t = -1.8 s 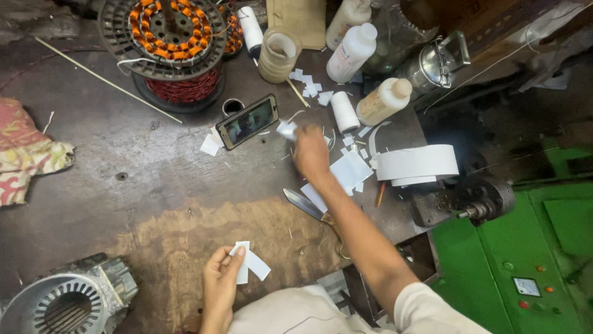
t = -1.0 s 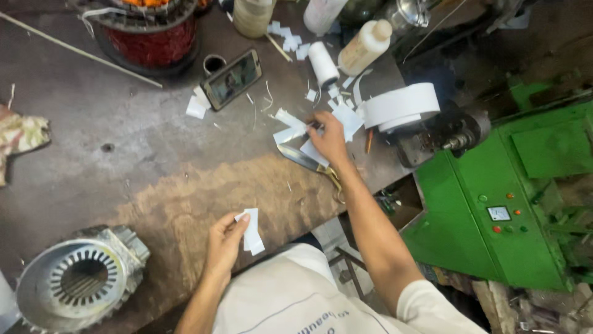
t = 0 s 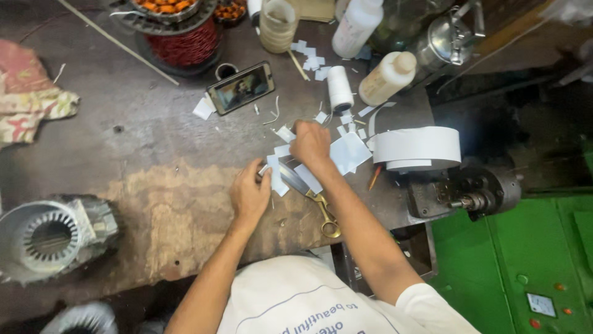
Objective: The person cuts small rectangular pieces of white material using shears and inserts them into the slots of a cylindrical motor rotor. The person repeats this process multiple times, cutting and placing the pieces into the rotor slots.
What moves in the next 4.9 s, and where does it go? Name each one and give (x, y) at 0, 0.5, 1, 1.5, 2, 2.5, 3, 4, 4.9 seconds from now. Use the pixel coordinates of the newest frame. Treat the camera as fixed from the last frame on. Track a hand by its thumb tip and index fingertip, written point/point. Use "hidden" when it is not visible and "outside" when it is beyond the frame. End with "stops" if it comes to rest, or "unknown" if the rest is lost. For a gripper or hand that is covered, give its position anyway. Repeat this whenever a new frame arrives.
black cylindrical slotted motor core: (83, 322) (83, 322) (83, 322) (83, 322) (83, 322) (83, 322) (83, 322) (218, 236) (223, 231)
white insulation strip: (280, 186) (277, 189) (259, 173) stops
wider white insulation strip: (283, 150) (283, 150) (300, 126) (304, 172) (293, 183) (286, 192) (280, 101) stops
glossy curled white strip: (285, 134) (287, 137) (281, 145) (282, 139) stops
left hand: (270, 171)/(261, 159) (273, 174)/(263, 163) (269, 156)/(259, 142) (281, 181)/(285, 173) (276, 181)/(278, 177) (264, 190)/(263, 189) (119, 282)/(54, 280) (219, 265)/(211, 245) (223, 259)/(195, 216)
right hand: (296, 142)/(296, 134) (293, 141)/(283, 127) (309, 125)/(315, 109) (293, 173)/(299, 163) (285, 182)/(290, 174) (276, 196)/(278, 186) (245, 145)/(244, 108) (229, 257)/(238, 217) (237, 249)/(231, 202)

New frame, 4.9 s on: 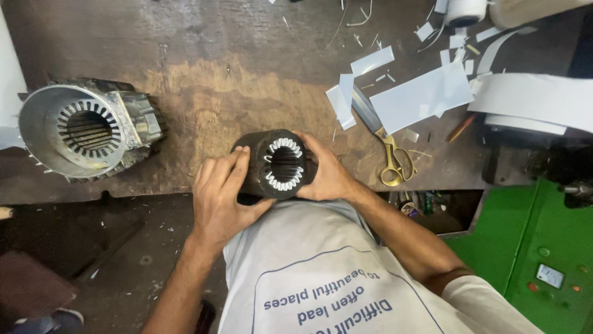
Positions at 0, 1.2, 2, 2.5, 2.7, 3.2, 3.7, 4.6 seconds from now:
black cylindrical slotted motor core: (274, 164) (305, 152) (280, 164) (275, 139) (275, 139) (275, 139) (275, 139) (279, 128)
white insulation strip: (339, 109) (339, 109) (339, 109) (340, 125) (340, 139) (340, 179) (336, 167) (347, 143)
left hand: (271, 197)/(248, 149) (302, 193)/(293, 149) (268, 190)/(243, 164) (276, 188)/(247, 165) (278, 182)/(251, 165) (327, 184)/(329, 177) (331, 174)/(326, 166) (308, 168)/(309, 115)
right hand: (287, 188)/(288, 133) (301, 186)/(320, 124) (275, 199)/(288, 134) (338, 122)/(348, 107) (349, 138)/(356, 142) (338, 195)/(336, 180) (334, 183)/(341, 176) (353, 148)/(350, 150)

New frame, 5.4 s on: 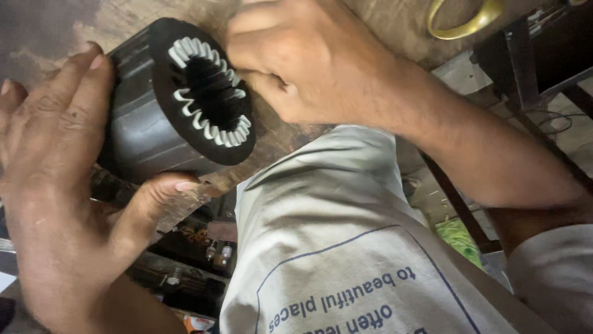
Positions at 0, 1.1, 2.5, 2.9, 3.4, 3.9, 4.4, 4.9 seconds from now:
black cylindrical slotted motor core: (171, 100) (176, 94) (132, 91) (187, 70) (143, 83) stops
white insulation strip: outside outside outside outside outside (318, 159) (340, 153) (278, 71)
left hand: (206, 180)/(100, 68) (189, 180)/(118, 123) (116, 201)/(61, 140) (139, 198)/(84, 137) (145, 222)/(44, 207) (277, 277)/(262, 282) (280, 225)/(271, 220) (194, 242)/(167, 202)
right hand: (260, 62)/(263, 73) (234, 68)/(233, 62) (288, 100)/(279, 21) (353, 110)/(323, 42) outside (358, 248)/(328, 209) (318, 208)/(311, 196) (251, 81)/(253, 75)

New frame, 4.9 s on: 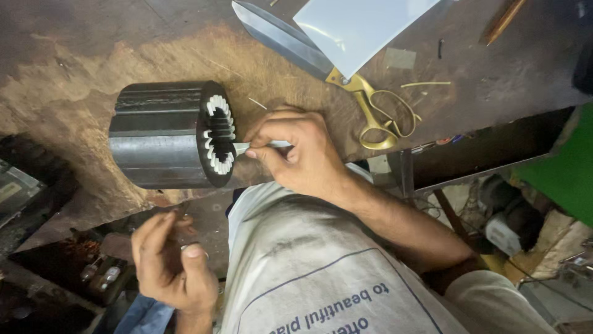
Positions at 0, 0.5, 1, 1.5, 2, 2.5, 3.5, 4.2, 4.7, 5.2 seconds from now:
gold-handled shears: (343, 81) (343, 81) (343, 81) (343, 81) (343, 81) (343, 81) (339, 127) (394, 77) (368, 160) (322, 214)
white insulation strip: (259, 147) (271, 136) (288, 135) (296, 150) (294, 149) (260, 145) (229, 181) (173, 141) (99, 110) (111, 215)
left hand: (190, 241)/(171, 212) (180, 221)/(179, 202) (176, 216)/(180, 199) (182, 207)/(186, 197) (174, 208)/(178, 196) (160, 212)/(168, 196) (175, 318)/(160, 308) (132, 308)/(25, 283) (102, 314)/(83, 302) outside
right hand: (255, 151)/(258, 149) (257, 135)/(258, 131) (259, 135)/(263, 139) (258, 140)/(262, 143) (272, 151)/(275, 145) (261, 152)/(261, 148) (343, 175)/(338, 139) (399, 136)/(409, 123) (380, 260)/(375, 205) outside/(347, 230)

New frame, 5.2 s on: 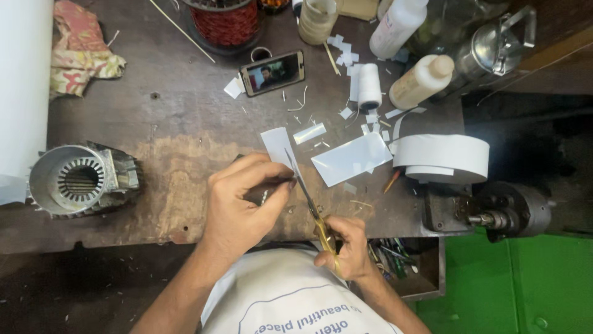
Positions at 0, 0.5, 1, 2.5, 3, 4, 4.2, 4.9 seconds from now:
gold-handled shears: (317, 216) (315, 223) (319, 226) hidden (329, 229) (310, 192) (313, 194) (314, 206)
white insulation strip: (280, 152) (279, 157) (289, 155) hidden (373, 145) (308, 110) (312, 117) (319, 118)
left hand: (282, 186)/(287, 172) (283, 189)/(287, 177) (296, 188)/(298, 176) (376, 281)/(373, 263) (358, 158)/(350, 142) (305, 128)/(294, 114) (309, 133)/(298, 119) (317, 130)/(306, 123)
right hand: (317, 265)/(324, 235) (307, 261)/(325, 243) (306, 253)/(328, 245) outside (303, 238)/(317, 238) (293, 214)/(312, 205) (293, 209)/(318, 209) (295, 218)/(314, 220)

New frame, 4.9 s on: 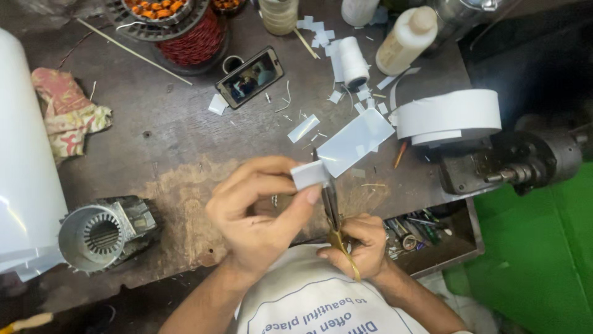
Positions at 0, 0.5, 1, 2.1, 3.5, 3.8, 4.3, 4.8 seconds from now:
gold-handled shears: (335, 227) (333, 227) (331, 231) (315, 186) stops
white insulation strip: (309, 175) (302, 168) (295, 177) (302, 247) (287, 210) (289, 209) (284, 216) (275, 212)
left hand: (311, 188)/(298, 186) (297, 184)/(281, 173) (292, 191)/(279, 183) (284, 253)/(292, 246) (237, 227)/(218, 218) (232, 225)/(217, 222) (219, 222)/(211, 225) (223, 231)/(211, 224)
right hand: (320, 251)/(338, 245) (310, 248)/(329, 240) (312, 242)/(325, 239) (325, 275)/(315, 237) (280, 214)/(281, 211) (279, 212)/(280, 210) (285, 221)/(288, 218) (280, 214)/(280, 215)

